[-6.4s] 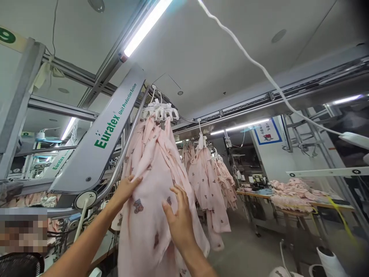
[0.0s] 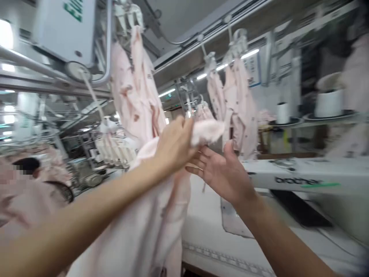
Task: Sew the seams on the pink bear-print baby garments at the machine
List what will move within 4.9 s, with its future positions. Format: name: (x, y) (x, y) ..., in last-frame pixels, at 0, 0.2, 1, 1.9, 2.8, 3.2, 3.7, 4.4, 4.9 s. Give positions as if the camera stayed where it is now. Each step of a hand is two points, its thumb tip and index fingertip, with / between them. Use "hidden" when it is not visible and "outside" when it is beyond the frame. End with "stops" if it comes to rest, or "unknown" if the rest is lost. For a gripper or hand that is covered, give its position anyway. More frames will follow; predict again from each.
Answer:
pink bear-print baby garment: (156, 204) (202, 226) (229, 256) (229, 275) outside (229, 267) (233, 250) (244, 253) (243, 255)
left hand: (202, 141)/(197, 131) (231, 187)/(228, 174) (211, 230)/(211, 222) (228, 241)/(235, 249) (229, 247)/(228, 224) (219, 228)/(214, 214) (231, 209)/(232, 213) (233, 204)/(236, 207) (233, 203)/(235, 206)
right hand: (223, 140)/(192, 147) (223, 161)/(214, 159) (237, 231)/(231, 237) (238, 241)/(238, 246) (231, 243)/(241, 255) (233, 241)/(231, 240) (237, 211)/(241, 221) (247, 208)/(249, 216) (247, 208)/(251, 220)

